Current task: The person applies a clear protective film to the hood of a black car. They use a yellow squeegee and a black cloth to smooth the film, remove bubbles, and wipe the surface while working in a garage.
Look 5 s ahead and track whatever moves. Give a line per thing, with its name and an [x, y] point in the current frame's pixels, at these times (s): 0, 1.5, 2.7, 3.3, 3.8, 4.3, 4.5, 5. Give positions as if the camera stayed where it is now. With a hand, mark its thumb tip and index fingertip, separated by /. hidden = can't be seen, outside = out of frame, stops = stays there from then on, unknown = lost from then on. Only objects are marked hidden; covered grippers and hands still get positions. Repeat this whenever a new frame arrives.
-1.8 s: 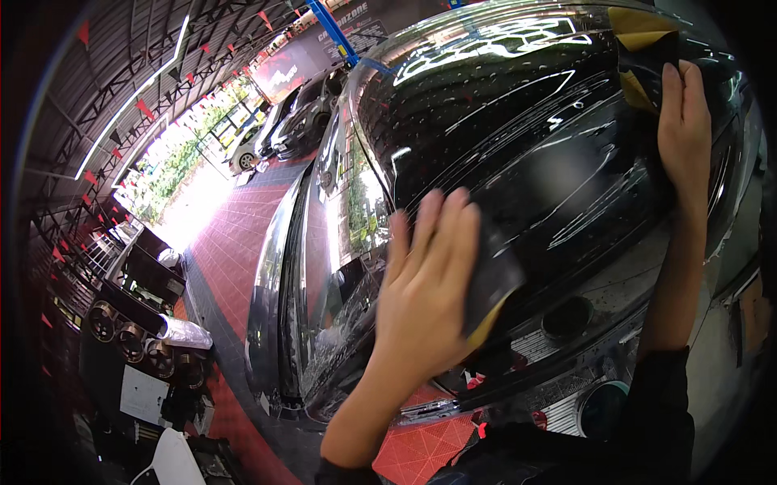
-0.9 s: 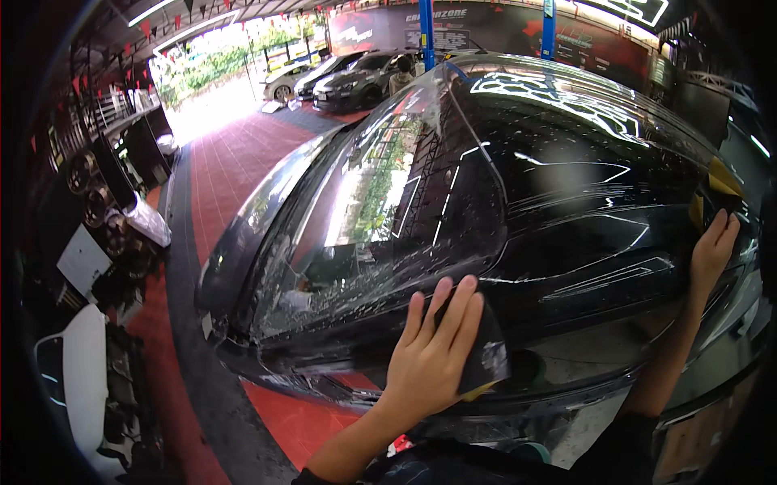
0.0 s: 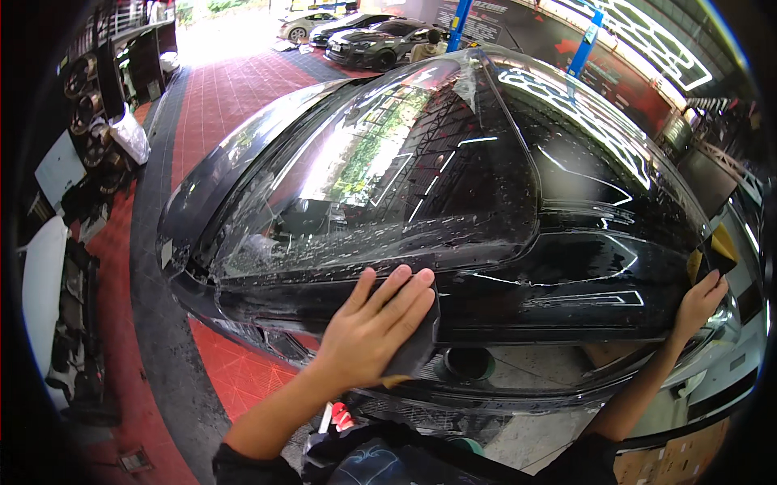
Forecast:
folded black and yellow sanding pad: [413, 339] [338, 337] [334, 337] [287, 324] [359, 321] [428, 289] [342, 289] [343, 289]
loose black and yellow sandpaper sheets: [711, 257] [719, 253] [727, 254] [726, 247] [725, 243] [722, 241] [727, 245] [726, 252]
left hand: [431, 345]/[441, 284] [355, 342]/[334, 291] [333, 326]/[321, 294] [297, 314]/[288, 292] [345, 317]/[335, 287] [396, 310]/[364, 274] [345, 303]/[313, 276] [322, 304]/[296, 284]
right hand: [717, 272]/[717, 274] [722, 267]/[725, 272] [724, 263]/[726, 267] [727, 262]/[725, 264] [726, 261]/[725, 262] [725, 257]/[725, 258] [727, 259]/[728, 261] [725, 267]/[724, 268]

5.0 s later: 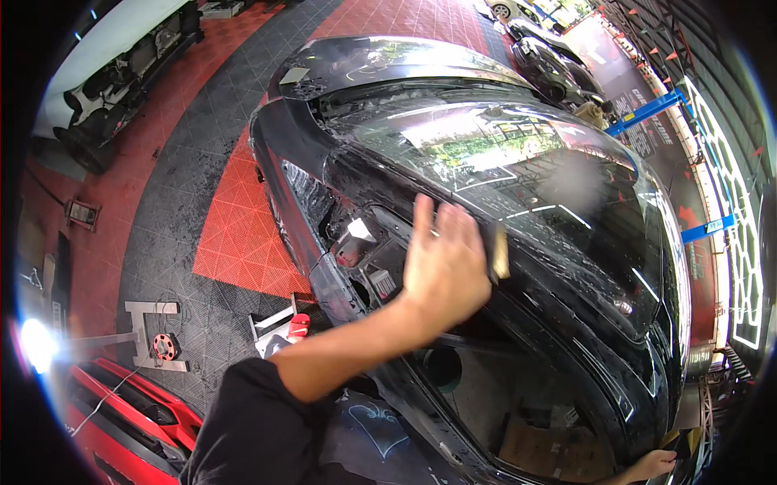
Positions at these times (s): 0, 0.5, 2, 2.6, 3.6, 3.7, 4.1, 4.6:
folded black and yellow sanding pad: [495, 252] [438, 210] [484, 257] outside outside outside outside outside
loose black and yellow sandpaper sheets: [684, 445] [679, 448] [676, 445] [647, 464] hidden hidden hidden [518, 471]
left hand: [466, 247]/[455, 211] [419, 213]/[413, 183] [478, 254]/[473, 219] outside/[613, 469] outside/[518, 484] outside outside [509, 466]/[530, 456]
right hand: [677, 452]/[673, 455] [675, 456]/[671, 457] [672, 452]/[669, 455] [640, 465]/[642, 454] outside outside outside outside

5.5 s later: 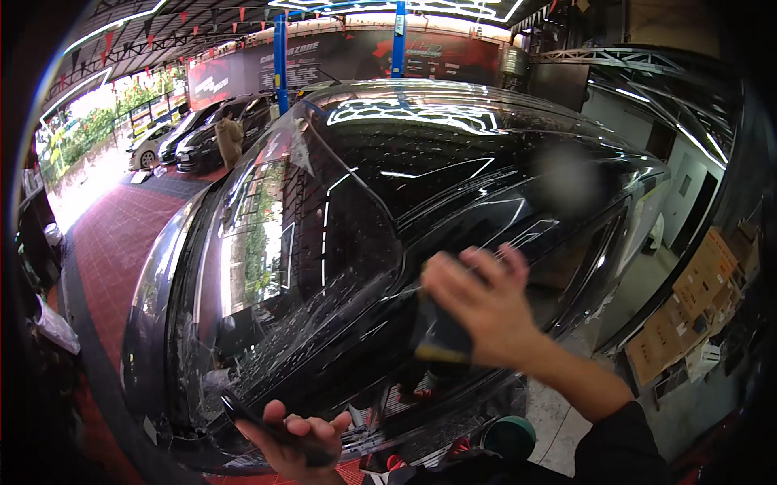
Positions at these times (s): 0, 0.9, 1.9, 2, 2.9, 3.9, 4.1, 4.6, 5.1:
folded black and yellow sanding pad: [444, 325] [434, 304] [428, 357] [486, 333] [564, 319] [543, 338] [552, 330] [558, 336] [506, 369]
loose black and yellow sandpaper sheets: [274, 430] [323, 366] [283, 388] [278, 394] [264, 437] [230, 434] [230, 441] [253, 426] [260, 414]
left hand: [242, 422]/[277, 387] [310, 382]/[333, 340] [282, 399]/[281, 353] [268, 409]/[259, 368] [267, 436]/[303, 396] [229, 430]/[244, 405] [231, 431]/[247, 406] [249, 424]/[275, 402] [260, 415]/[280, 393]
right hand: [453, 320]/[450, 269] [456, 309]/[421, 260] [455, 335]/[427, 303] [494, 315]/[478, 280] [562, 300]/[541, 281] [548, 312]/[522, 301] [549, 313]/[518, 307] [546, 328]/[512, 321] [514, 344]/[471, 339]

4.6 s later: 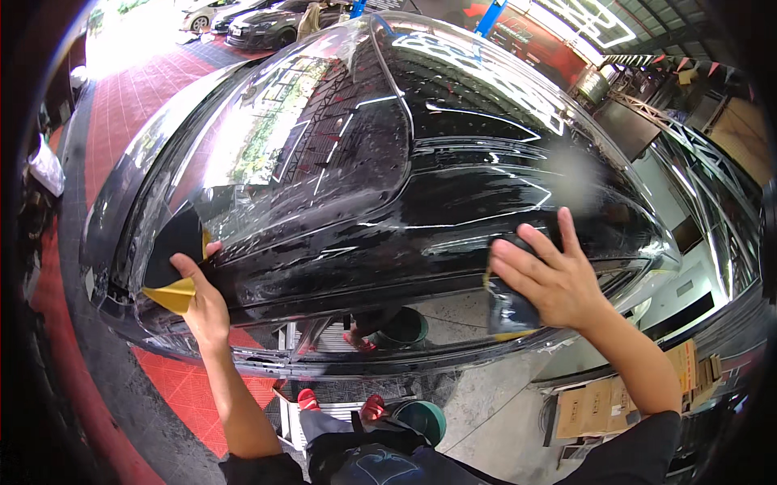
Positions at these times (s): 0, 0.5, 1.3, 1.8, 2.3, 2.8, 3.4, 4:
folded black and yellow sanding pad: [512, 301] [443, 307] [341, 319] [256, 321] [236, 320] [210, 316] [198, 321] [194, 322]
loose black and yellow sandpaper sheets: [177, 261] [188, 251] [153, 421] [220, 426] [264, 441] outside outside outside
left hand: [172, 253]/[210, 249] [186, 246]/[218, 240] [151, 413]/[151, 392] [218, 428]/[224, 426] [262, 442]/[279, 441] [305, 484]/[318, 479] outside/[348, 482] outside
right hand: [503, 289]/[471, 258] [463, 285]/[420, 254] [354, 298]/[301, 272] [272, 296]/[230, 284] [251, 299]/[202, 295] [218, 300]/[179, 304] [201, 309]/[175, 318] [194, 315]/[175, 320]

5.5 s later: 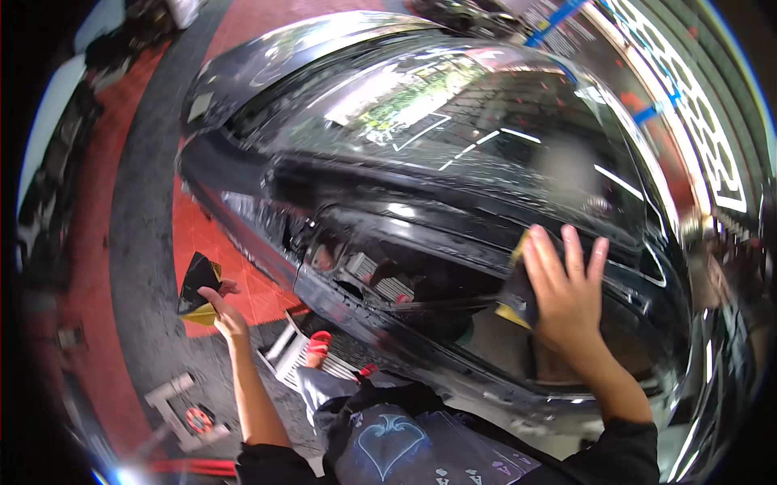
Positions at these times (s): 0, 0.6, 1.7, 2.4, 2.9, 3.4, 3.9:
folded black and yellow sanding pad: [517, 291] [618, 295] [632, 311] [670, 373] [676, 360] [673, 347] [679, 368]
loose black and yellow sandpaper sheets: [199, 289] [340, 130] hidden hidden hidden hidden hidden
left hand: [199, 288]/[222, 279] [357, 122]/[386, 135] [382, 96]/[346, 65] [565, 100]/[567, 107] [635, 161]/[604, 141] [647, 169]/[609, 140] [650, 164]/[612, 141]
right hand: [521, 278]/[521, 238] [594, 301]/[643, 283] [628, 315]/[657, 310] [667, 362]/[670, 369] [673, 356]/[675, 363] [669, 353]/[675, 362] [680, 359]/[677, 368]

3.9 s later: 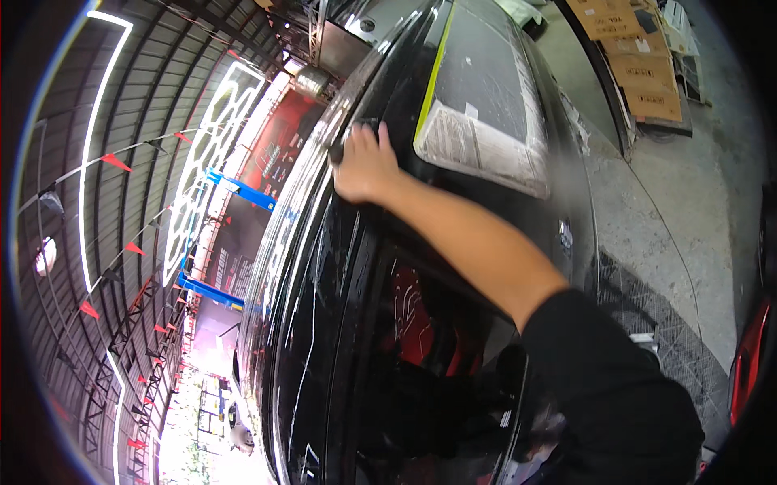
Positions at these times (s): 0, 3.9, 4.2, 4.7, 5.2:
folded black and yellow sanding pad: [340, 152] [436, 113] [665, 330] [589, 340] [588, 425]
loose black and yellow sandpaper sheets: hidden outside outside [543, 391] [562, 427]
left hand: outside outside outside [521, 388]/[558, 369] [552, 420]/[557, 416]
right hand: [328, 178]/[345, 148] [426, 121]/[427, 126] [670, 322]/[679, 306] [591, 360]/[592, 339] [581, 441]/[583, 419]

